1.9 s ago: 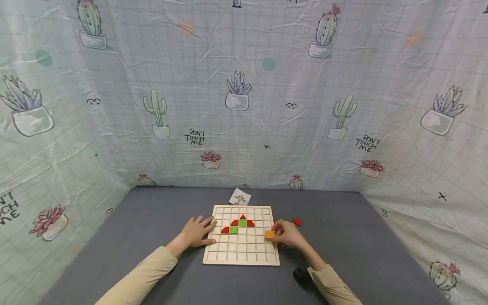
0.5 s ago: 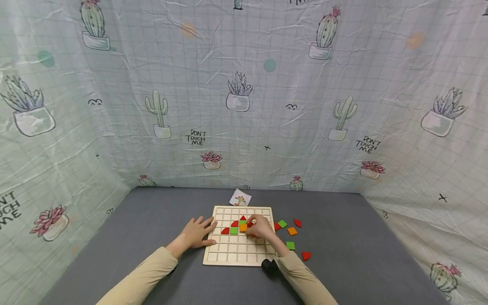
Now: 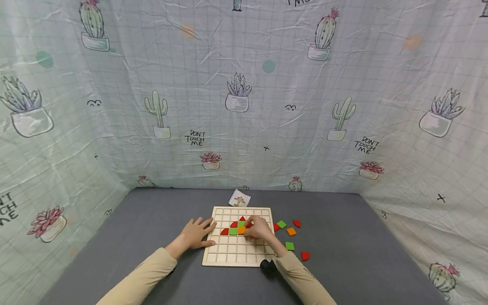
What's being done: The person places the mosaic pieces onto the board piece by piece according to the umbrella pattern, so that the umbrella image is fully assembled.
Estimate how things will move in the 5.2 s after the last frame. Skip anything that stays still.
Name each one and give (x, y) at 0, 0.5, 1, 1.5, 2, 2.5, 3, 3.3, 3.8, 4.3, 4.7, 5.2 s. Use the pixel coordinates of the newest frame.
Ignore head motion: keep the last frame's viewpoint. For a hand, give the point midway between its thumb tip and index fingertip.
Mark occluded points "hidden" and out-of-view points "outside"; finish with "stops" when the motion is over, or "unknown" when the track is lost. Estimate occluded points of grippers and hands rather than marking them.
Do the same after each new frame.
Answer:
right hand: (243, 232) (243, 233) (243, 233) (244, 231) (253, 231) (266, 234) (283, 237) (290, 237) (295, 237) (290, 245) stops

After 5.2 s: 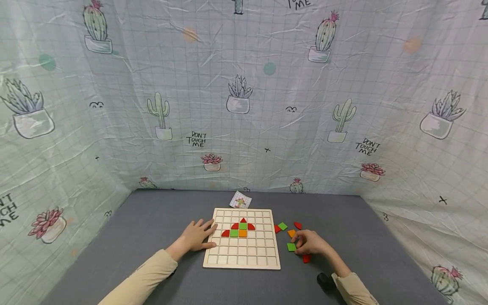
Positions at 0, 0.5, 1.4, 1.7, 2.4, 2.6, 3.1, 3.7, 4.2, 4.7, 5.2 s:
green square tile: (292, 247) (292, 246) (287, 241) (282, 237) (272, 232) (269, 231) (260, 231) (256, 234) (255, 234) stops
right hand: (292, 250) (293, 249) (288, 242) (283, 239) (272, 234) (270, 233) (261, 234) (257, 237) (254, 238) stops

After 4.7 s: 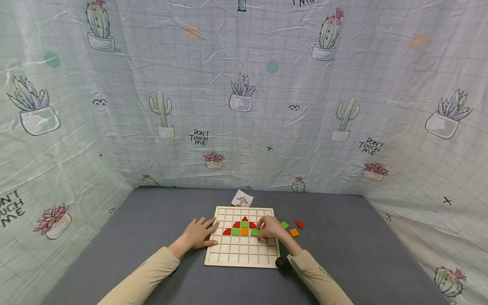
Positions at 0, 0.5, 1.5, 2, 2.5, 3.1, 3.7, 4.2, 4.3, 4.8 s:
right hand: (255, 235) (254, 234) (255, 229) (264, 230) (277, 236) (295, 246) (305, 256) stops

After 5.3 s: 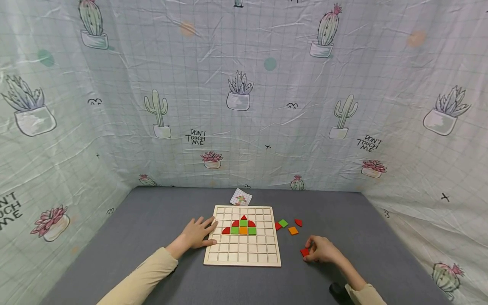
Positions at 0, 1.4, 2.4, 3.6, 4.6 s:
red quarter-circle tile: (305, 252) (293, 241) (273, 232) (261, 231) (261, 231)
right hand: (305, 256) (292, 243) (272, 233) (260, 232) (261, 233)

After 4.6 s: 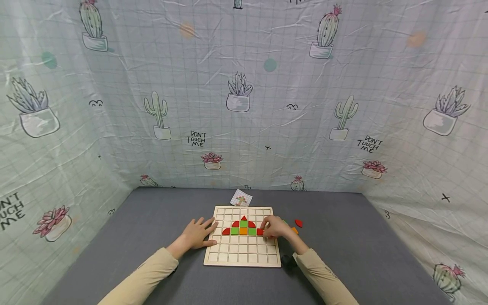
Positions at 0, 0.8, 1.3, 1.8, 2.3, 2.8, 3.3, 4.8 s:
right hand: (261, 234) (262, 231) (272, 226) (283, 225) (288, 226) (284, 223) (284, 225) (288, 226)

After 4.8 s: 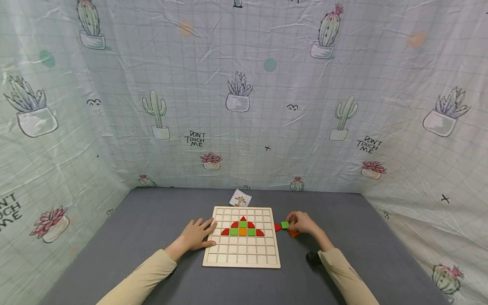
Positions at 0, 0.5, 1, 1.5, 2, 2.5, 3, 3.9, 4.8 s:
green square tile: (285, 225) (282, 226) (276, 228) (267, 231) (258, 233) (250, 237) (246, 238) (243, 240) (242, 240)
right hand: (287, 227) (283, 228) (277, 231) (268, 233) (259, 236) (252, 238) (246, 240) (244, 242) (243, 242)

